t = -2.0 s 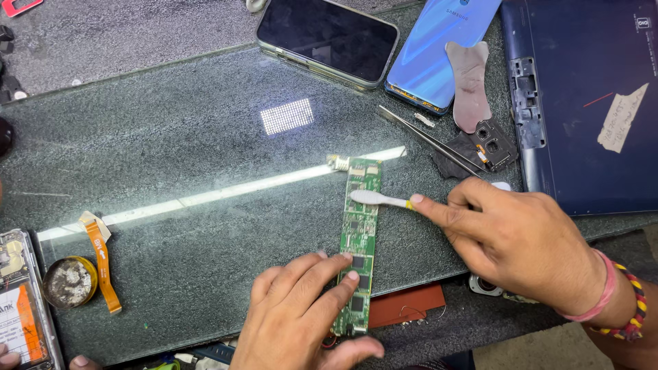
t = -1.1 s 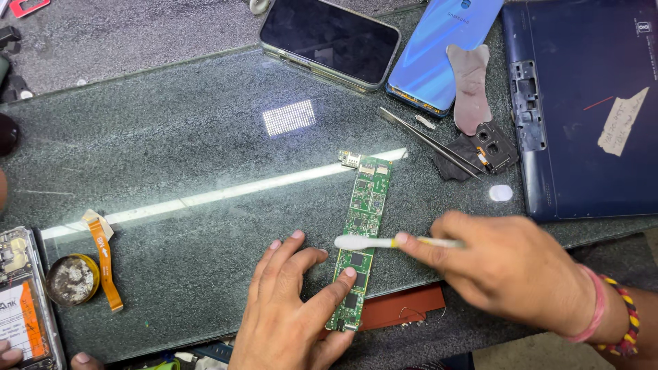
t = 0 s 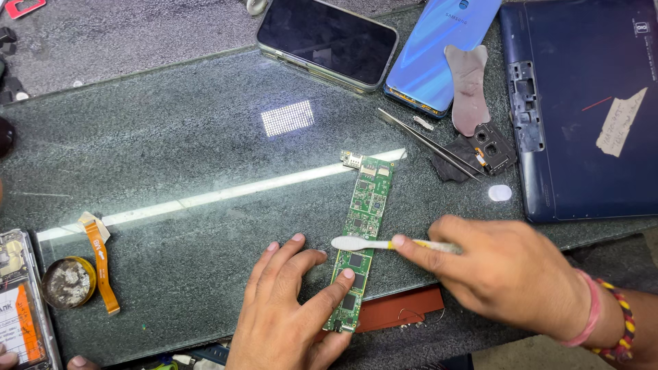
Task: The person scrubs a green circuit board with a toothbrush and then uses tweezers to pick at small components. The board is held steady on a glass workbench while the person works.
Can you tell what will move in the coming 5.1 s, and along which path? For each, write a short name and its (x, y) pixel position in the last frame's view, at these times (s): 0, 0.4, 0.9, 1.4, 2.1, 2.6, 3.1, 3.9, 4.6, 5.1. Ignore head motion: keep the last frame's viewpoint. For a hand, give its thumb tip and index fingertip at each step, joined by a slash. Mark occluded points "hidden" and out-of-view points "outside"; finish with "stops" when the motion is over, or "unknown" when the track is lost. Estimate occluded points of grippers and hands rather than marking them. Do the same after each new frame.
green circuit board: (360, 238) (360, 243) (361, 240) (361, 242) (361, 240) (347, 247) (361, 254) (320, 231) (354, 263) (345, 266)
white and yellow toothbrush: (396, 245) (401, 231) (420, 186) (393, 240) (404, 214) (419, 196) (429, 188) (413, 181) (417, 178) (434, 175)
left hand: (347, 326)/(348, 278) (344, 328)/(345, 282) (341, 327)/(346, 276) (345, 326)/(348, 275) (346, 323)/(346, 276) (349, 341)/(339, 280) (341, 337)/(343, 280) (344, 305)/(306, 246) (354, 339)/(333, 266) (323, 297)/(317, 261)
right hand: (442, 263)/(396, 236) (442, 249)/(401, 226) (445, 216)/(415, 188) (432, 258)/(392, 229) (444, 238)/(403, 209) (441, 222)/(419, 190) (442, 216)/(430, 186) (437, 211)/(416, 186) (436, 207)/(420, 183) (446, 196)/(435, 173)

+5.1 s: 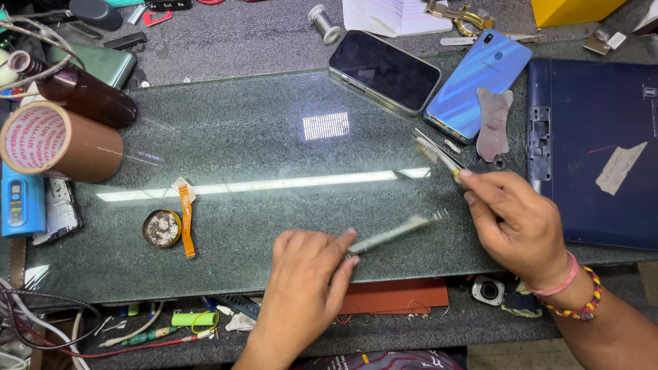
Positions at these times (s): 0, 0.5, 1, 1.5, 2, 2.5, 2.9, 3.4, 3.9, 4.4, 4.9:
green circuit board: (375, 241) (359, 226) (376, 195) (374, 201) stops
white and yellow toothbrush: (460, 175) (442, 219) (423, 199) (414, 207) (422, 178) (408, 209) (407, 210) (404, 212) (415, 194) (419, 195) (409, 216)
left hand: (354, 263)/(352, 234) (359, 274)/(350, 242) (366, 290)/(366, 217) (357, 264)/(366, 221) (389, 295)/(367, 224) (363, 251)/(363, 222) (367, 260)/(363, 223) (349, 262)/(364, 220) stops
right hand: (467, 194)/(461, 172) (470, 240)/(449, 215) (454, 236)/(425, 204) (450, 238)/(410, 210) (450, 206)/(423, 183) (446, 241)/(411, 209) (440, 245)/(404, 210) (437, 240)/(404, 208) (445, 226)/(412, 199) (444, 227)/(418, 201) (444, 241)/(409, 211)

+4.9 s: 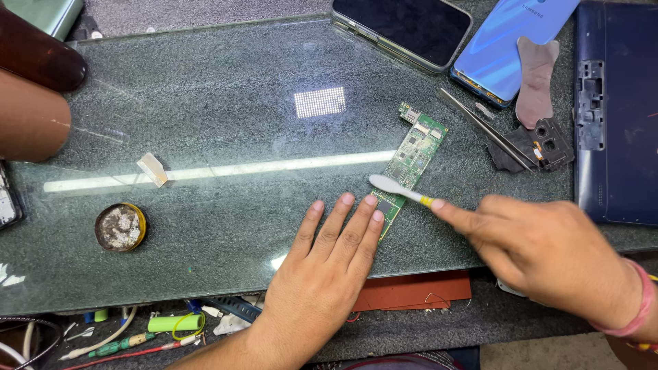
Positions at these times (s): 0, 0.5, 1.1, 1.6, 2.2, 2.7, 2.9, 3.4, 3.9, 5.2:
green circuit board: (394, 191) (390, 193) (375, 207) (376, 208) (377, 207) (378, 207) (378, 207) (374, 208) (364, 225) (366, 225)
white and yellow toothbrush: (430, 202) (455, 169) (459, 153) (435, 204) (451, 221) (458, 203) (449, 207) (461, 201) (428, 214) (423, 209)
left hand: (358, 262)/(374, 214) (382, 293)/(371, 216) (363, 258)/(359, 224) (360, 257)/(361, 224) (360, 256)/(361, 226) (361, 257)/(362, 227) (362, 257)/(363, 227) (359, 258)/(358, 231) (349, 271)/(365, 223) (349, 270)/(366, 227)
right hand: (473, 232)/(431, 198) (481, 204)/(464, 152) (485, 183)/(471, 145) (482, 239)/(440, 204) (487, 249)/(449, 215) (495, 229)/(460, 199) (487, 237)/(449, 201) (496, 228)/(465, 194) (477, 245)/(427, 206) (470, 239)/(423, 204)

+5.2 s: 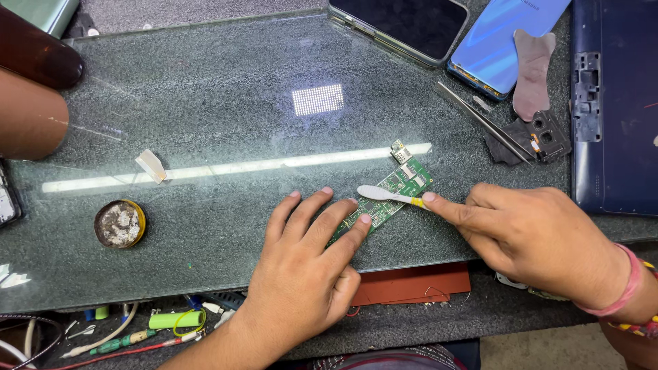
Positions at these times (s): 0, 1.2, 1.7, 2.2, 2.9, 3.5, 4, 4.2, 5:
white and yellow toothbrush: (421, 202) (428, 204) (426, 199) (426, 199) (427, 202) (447, 182) (448, 184) (446, 184) (428, 204)
right hand: (468, 232)/(421, 197) (472, 233)/(430, 194) (477, 229)/(430, 197) (473, 228)/(425, 192) (471, 227)/(425, 193) (489, 209)/(454, 174) (487, 216)/(457, 181) (485, 218)/(447, 181) (477, 230)/(431, 198)

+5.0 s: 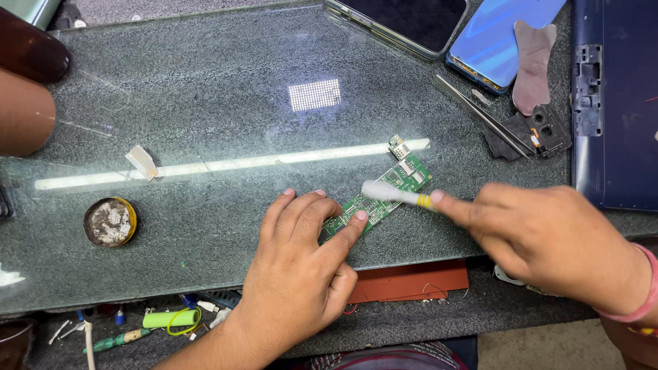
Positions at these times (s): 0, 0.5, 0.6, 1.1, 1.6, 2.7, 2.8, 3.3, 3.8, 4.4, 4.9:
green circuit board: (361, 215) (361, 215) (361, 215) (361, 215) (360, 215) (364, 216) (365, 218) (362, 217) (362, 214) (386, 191) (385, 187)
white and yellow toothbrush: (427, 201) (440, 181) (428, 209) (434, 189) (444, 179) (460, 182) (462, 183) (460, 188) (436, 191) (443, 156) (425, 227)
left hand: (343, 264)/(361, 217) (344, 265)/(362, 217) (343, 265)/(361, 218) (344, 264)/(362, 217) (344, 264)/(362, 218) (345, 265)/(364, 219) (344, 267)/(364, 223) (346, 268)/(363, 219) (346, 267)/(362, 217) (366, 280)/(370, 236) (372, 284)/(364, 251)
right hand: (476, 228)/(430, 196) (481, 213)/(441, 177) (479, 235)/(430, 201) (481, 218)/(435, 181) (482, 219)/(445, 183) (497, 214)/(468, 177) (497, 215)/(466, 177) (495, 220)/(467, 182) (480, 225)/(439, 184) (480, 188)/(452, 162) (477, 251)/(424, 214)

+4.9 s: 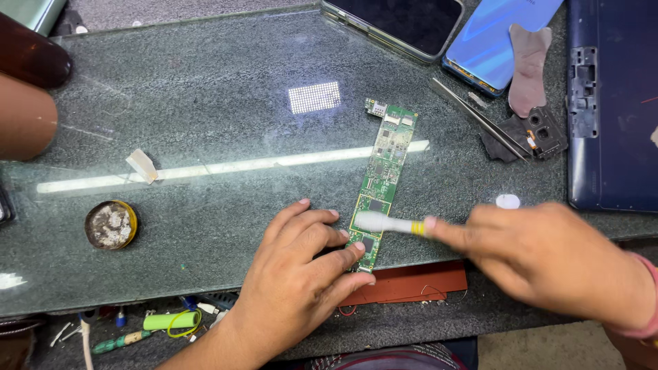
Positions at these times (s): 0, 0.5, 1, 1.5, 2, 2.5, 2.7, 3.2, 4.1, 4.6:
green circuit board: (380, 188) (380, 189) (381, 189) (379, 187) (381, 188) (381, 189) (379, 188) (384, 186) (383, 186) (361, 183)
white and yellow toothbrush: (421, 227) (423, 219) (420, 224) (436, 181) (433, 197) (423, 221) (426, 205) (432, 219) (424, 241) (424, 245)
right hand: (473, 251)/(419, 215) (476, 240)/(426, 209) (466, 245)/(423, 214) (480, 218)/(441, 185) (477, 228)/(434, 195) (475, 246)/(420, 215) (477, 234)/(428, 200) (482, 247)/(428, 210) (477, 267)/(422, 235) (476, 271)/(421, 238)

